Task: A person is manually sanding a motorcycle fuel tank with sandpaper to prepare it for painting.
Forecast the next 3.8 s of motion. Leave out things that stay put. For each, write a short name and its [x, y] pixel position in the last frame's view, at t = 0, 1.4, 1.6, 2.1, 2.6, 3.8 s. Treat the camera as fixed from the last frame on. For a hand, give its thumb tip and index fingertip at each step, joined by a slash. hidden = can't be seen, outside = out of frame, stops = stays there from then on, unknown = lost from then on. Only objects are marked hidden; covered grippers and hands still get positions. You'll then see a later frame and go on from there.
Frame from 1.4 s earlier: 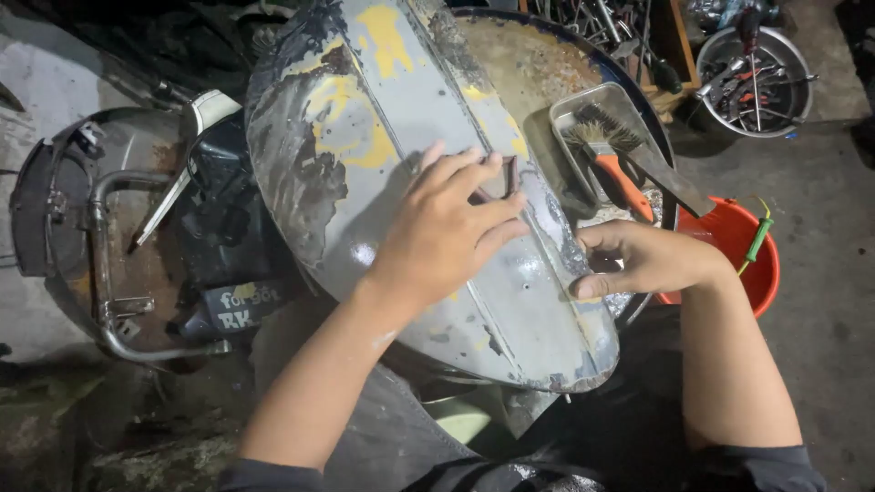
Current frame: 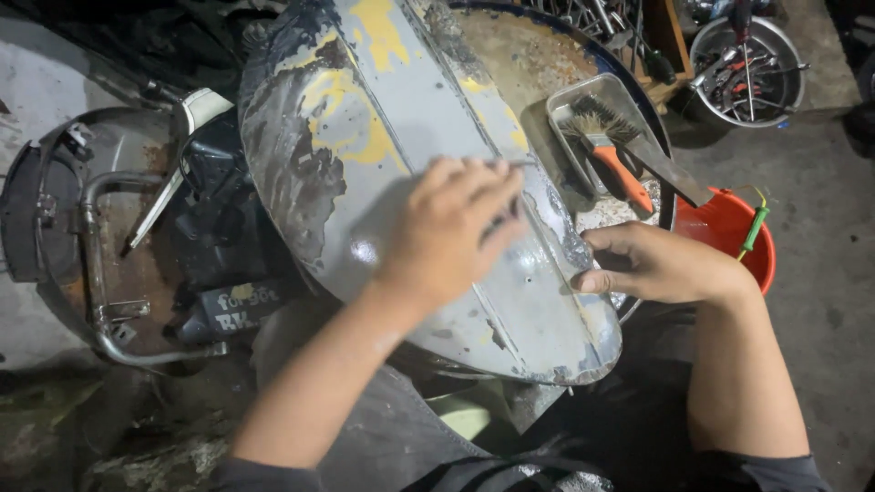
folded reddish-brown sandpaper: [495, 194] [522, 244] [520, 240] [497, 206] [502, 202] [549, 273]
left hand: [525, 224]/[523, 177] [567, 266]/[574, 236] [574, 267]/[572, 231] [547, 231]/[544, 186] [537, 228]/[536, 197] [589, 305]/[598, 282]
right hand: [580, 289]/[606, 285] [587, 291]/[588, 287] [587, 294]/[593, 289] [592, 309]/[595, 293] [589, 324]/[622, 289] [592, 325]/[587, 305]

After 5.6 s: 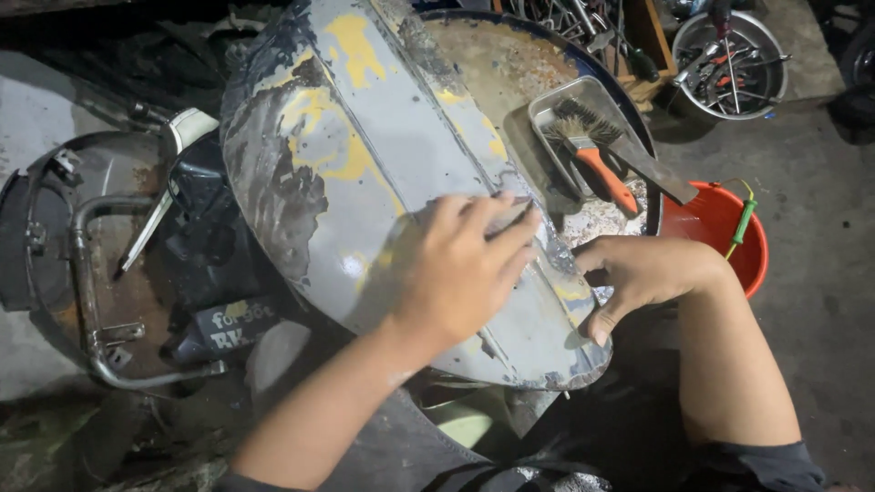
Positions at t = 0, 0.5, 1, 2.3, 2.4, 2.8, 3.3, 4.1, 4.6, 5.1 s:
folded reddish-brown sandpaper: [498, 219] [498, 231] [545, 287] [486, 237] [538, 292] [508, 261] [543, 301] [493, 253] [508, 257] [515, 235]
left hand: [537, 249]/[542, 217] [522, 240]/[553, 225] [574, 319]/[595, 311] [516, 245]/[534, 233] [572, 326]/[592, 315] [518, 294]/[561, 269] [565, 344]/[594, 325] [513, 277]/[548, 261] [536, 286]/[565, 280] [534, 261]/[580, 220]
right hand: [591, 345]/[600, 303] [595, 342]/[589, 306] [609, 340]/[583, 311] [608, 361]/[573, 325] [608, 360]/[566, 326] [610, 361]/[565, 324] [606, 362]/[566, 325] [605, 362]/[563, 324] [603, 364]/[550, 323] [604, 362]/[556, 316]

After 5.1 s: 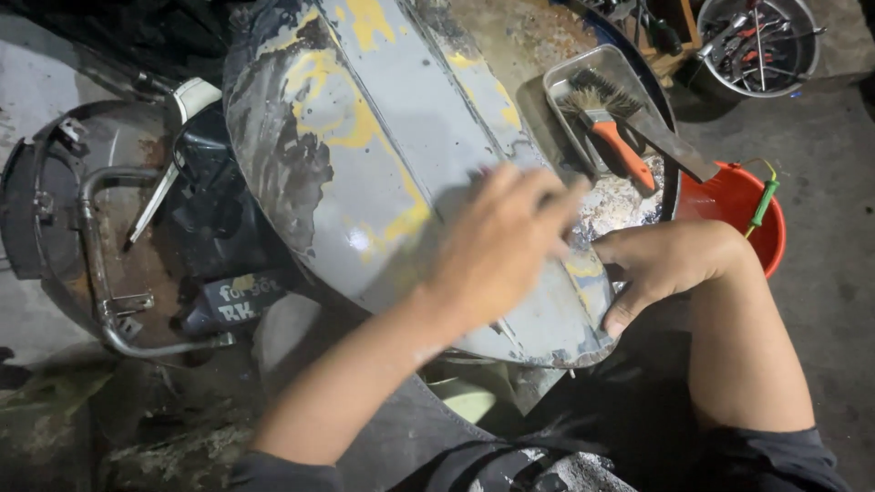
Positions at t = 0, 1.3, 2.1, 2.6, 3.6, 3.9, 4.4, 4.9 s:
folded reddish-brown sandpaper: [525, 205] [521, 200] [543, 232] [542, 226] [514, 215] [514, 210] [532, 228] [519, 207]
left hand: [544, 233]/[594, 189] [553, 213]/[578, 209] [556, 249]/[561, 278] [561, 246]/[567, 263] [545, 218]/[554, 250] [521, 220]/[538, 245] [542, 248]/[550, 268] [543, 217]/[551, 248]
right hand: [612, 338]/[565, 292] [610, 333]/[576, 299] [608, 335]/[558, 287] [608, 337]/[576, 295] [603, 334]/[575, 297] [601, 331]/[616, 270] [550, 304]/[573, 219] [550, 299]/[575, 222]

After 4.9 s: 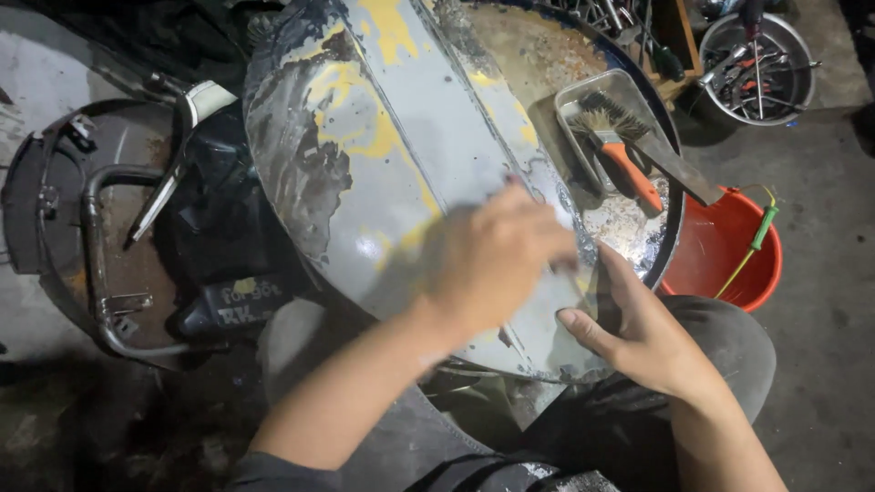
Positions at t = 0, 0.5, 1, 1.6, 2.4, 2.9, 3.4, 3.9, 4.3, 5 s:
folded reddish-brown sandpaper: [541, 224] [517, 178] [522, 191] [548, 226] [534, 217] [559, 257] [556, 237] [563, 256] [579, 265] [558, 232]
left hand: [564, 235]/[571, 266] [521, 183]/[534, 202] [544, 200]/[560, 219] [560, 246]/[569, 271] [550, 238]/[566, 261] [581, 274]/[581, 291] [577, 272]/[575, 285] [595, 315]/[585, 308] [595, 320]/[584, 322] [582, 272]/[578, 289]
right hand: [565, 316]/[590, 241] [562, 311]/[582, 236] [562, 312]/[582, 236] [565, 315]/[592, 242] [562, 337]/[593, 227] [561, 360]/[595, 228] [560, 364]/[599, 234] [562, 357]/[586, 232] [564, 355]/[597, 230] [558, 360]/[600, 238]

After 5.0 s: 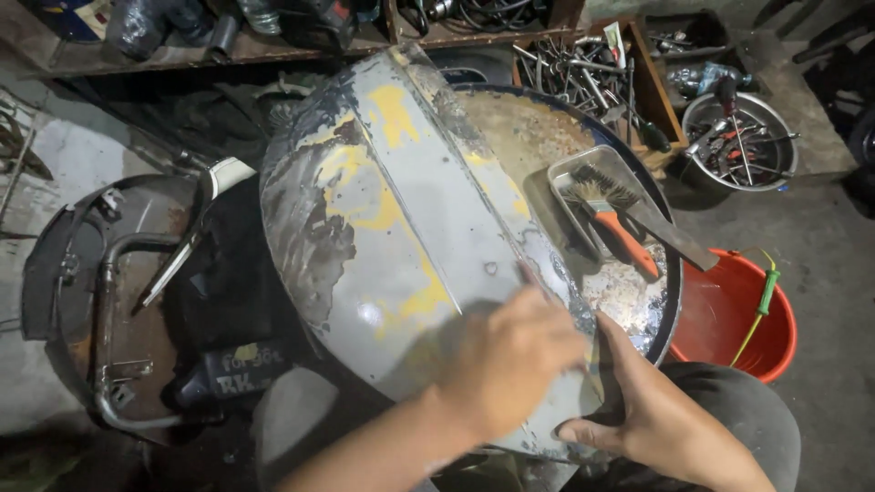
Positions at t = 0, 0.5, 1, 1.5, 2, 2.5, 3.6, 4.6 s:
folded reddish-brown sandpaper: [552, 306] [472, 176] [525, 273] [481, 190] [489, 218] [537, 311] [470, 170] [471, 175]
left hand: [578, 346]/[575, 364] [486, 181]/[465, 193] [536, 287]/[526, 320] [484, 190]/[493, 220] [490, 207]/[517, 234] [539, 336]/[560, 351] [470, 181]/[461, 194] [477, 174]/[467, 190]
right hand: [564, 440]/[598, 309] [564, 437]/[597, 311] [564, 439]/[594, 307] [565, 436]/[597, 309] [566, 439]/[595, 313] [561, 440]/[589, 311] [604, 305]/[587, 306] [569, 435]/[595, 310]

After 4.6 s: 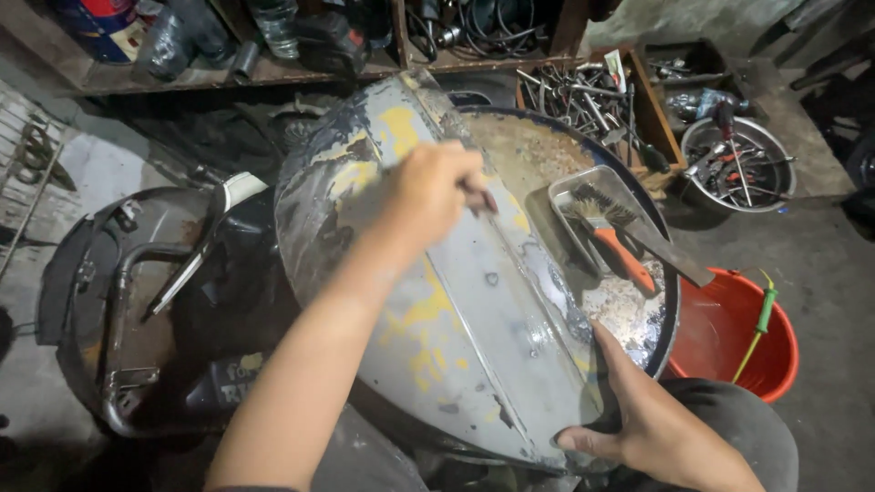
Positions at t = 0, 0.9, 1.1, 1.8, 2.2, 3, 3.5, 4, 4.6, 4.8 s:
folded reddish-brown sandpaper: [473, 189] [476, 192] [529, 283] [465, 178] [562, 341] [536, 302] [513, 274] [509, 262] [513, 277] [528, 290]
left hand: [478, 188]/[468, 202] [488, 204]/[483, 213] [538, 295]/[551, 326] [462, 190]/[451, 197] [574, 387]/[571, 395] [532, 316]/[549, 335] [510, 300]/[525, 307] [524, 299]/[527, 315] [543, 309]/[547, 322] [548, 322]/[543, 350]

